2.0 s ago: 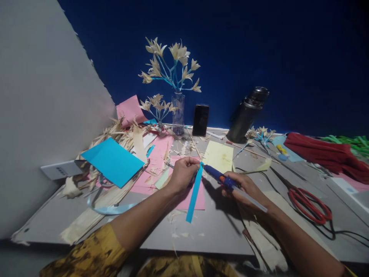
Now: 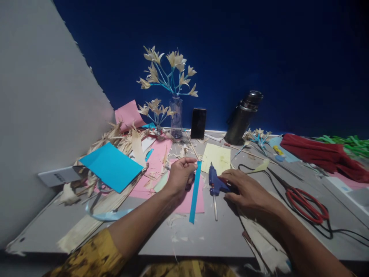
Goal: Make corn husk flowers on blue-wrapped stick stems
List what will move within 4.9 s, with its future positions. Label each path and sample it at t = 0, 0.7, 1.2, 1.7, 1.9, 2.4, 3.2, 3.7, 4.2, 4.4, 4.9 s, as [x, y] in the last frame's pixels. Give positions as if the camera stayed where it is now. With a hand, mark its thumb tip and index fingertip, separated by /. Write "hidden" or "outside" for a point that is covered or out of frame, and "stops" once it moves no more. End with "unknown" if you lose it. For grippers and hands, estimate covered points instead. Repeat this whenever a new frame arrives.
blue hot glue gun: [214, 182] [221, 186] stops
blue paper strip: [195, 192] [202, 191] [206, 187] [204, 188] [203, 188] [202, 187] [201, 187] [203, 190] [199, 188] stops
corn husk flower on a stick stem: [196, 162] [198, 161] [200, 160] stops
left hand: [200, 166]/[195, 162] [193, 159]/[196, 163] [196, 160]/[196, 165] [202, 164]/[199, 163] [202, 163]/[200, 164] [203, 163]/[201, 162] [202, 164]/[200, 163] [200, 163]/[198, 161] stops
right hand: [226, 190]/[220, 182] [200, 164]/[204, 168] [203, 164]/[205, 166] [200, 166]/[203, 167] [200, 166]/[203, 167] [200, 166]/[203, 167] [200, 165]/[203, 167] [201, 165]/[200, 164] [201, 166]/[199, 163] [201, 167]/[199, 162] [199, 169]/[196, 161]

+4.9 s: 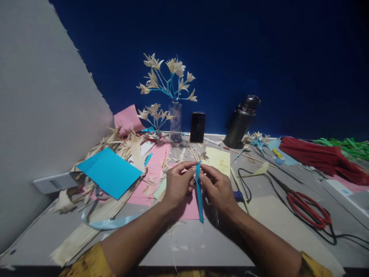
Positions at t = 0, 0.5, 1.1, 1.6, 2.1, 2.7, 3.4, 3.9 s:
blue paper strip: [199, 193] [196, 193] [205, 198] [203, 201] [200, 214] [215, 199] [204, 179] [201, 177]
corn husk flower on a stick stem: [201, 162] [203, 162] [209, 164] [207, 166] [208, 166] [210, 165] [204, 167] [199, 168]
left hand: [199, 167]/[198, 162] [198, 171]/[205, 168] [204, 179]/[211, 176] [204, 174]/[203, 179] [201, 180]/[205, 179] [204, 177]/[210, 173] [205, 171]/[201, 170] [202, 176]/[198, 175]
right hand: [199, 174]/[196, 165] [202, 170]/[199, 167] [207, 168]/[211, 175] [206, 171]/[206, 175] [207, 169]/[208, 172] [207, 167]/[209, 172] [205, 171]/[205, 179] [204, 172]/[202, 178]

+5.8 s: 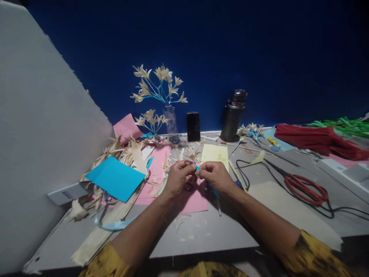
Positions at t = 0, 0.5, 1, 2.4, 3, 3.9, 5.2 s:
blue paper strip: [198, 169] [195, 167] [199, 166] [194, 170] [199, 167] [201, 182] [200, 185]
corn husk flower on a stick stem: [195, 162] [191, 161] [193, 160] [187, 165] [192, 160] stops

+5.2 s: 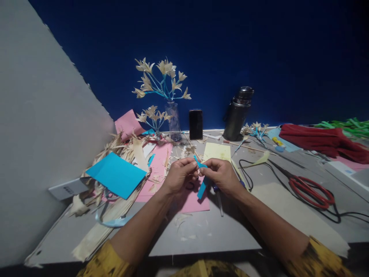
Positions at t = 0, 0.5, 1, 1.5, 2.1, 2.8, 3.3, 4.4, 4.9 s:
blue paper strip: [203, 185] [201, 169] [206, 188] [204, 187] [204, 187] [202, 170] [196, 169] [206, 182] [207, 184]

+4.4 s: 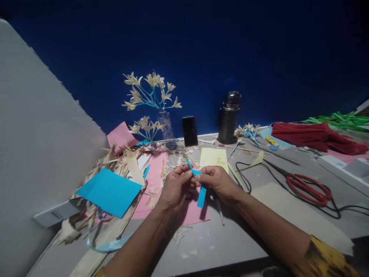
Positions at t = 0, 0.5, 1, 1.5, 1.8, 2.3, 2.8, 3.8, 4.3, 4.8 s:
blue paper strip: [202, 191] [204, 193] [203, 187] [191, 173] [191, 172] [200, 176] [208, 191] [209, 192] [197, 178] [204, 195]
left hand: [195, 171]/[192, 168] [199, 174]/[191, 169] [196, 173]/[189, 171] [194, 177]/[186, 172] [195, 176]/[188, 175] [196, 173]/[192, 177] [198, 175]/[194, 180] [199, 173]/[197, 173] [196, 172]/[190, 180] [198, 173]/[193, 179]

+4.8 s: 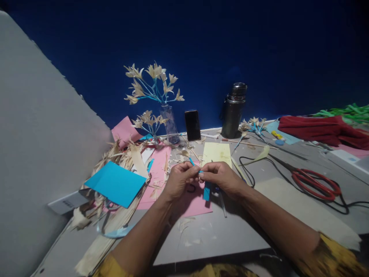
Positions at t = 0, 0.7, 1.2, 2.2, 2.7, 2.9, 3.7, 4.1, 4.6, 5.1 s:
blue paper strip: [206, 188] [196, 173] [201, 174] [198, 174] [200, 172] [201, 173] [204, 183] [196, 171] stops

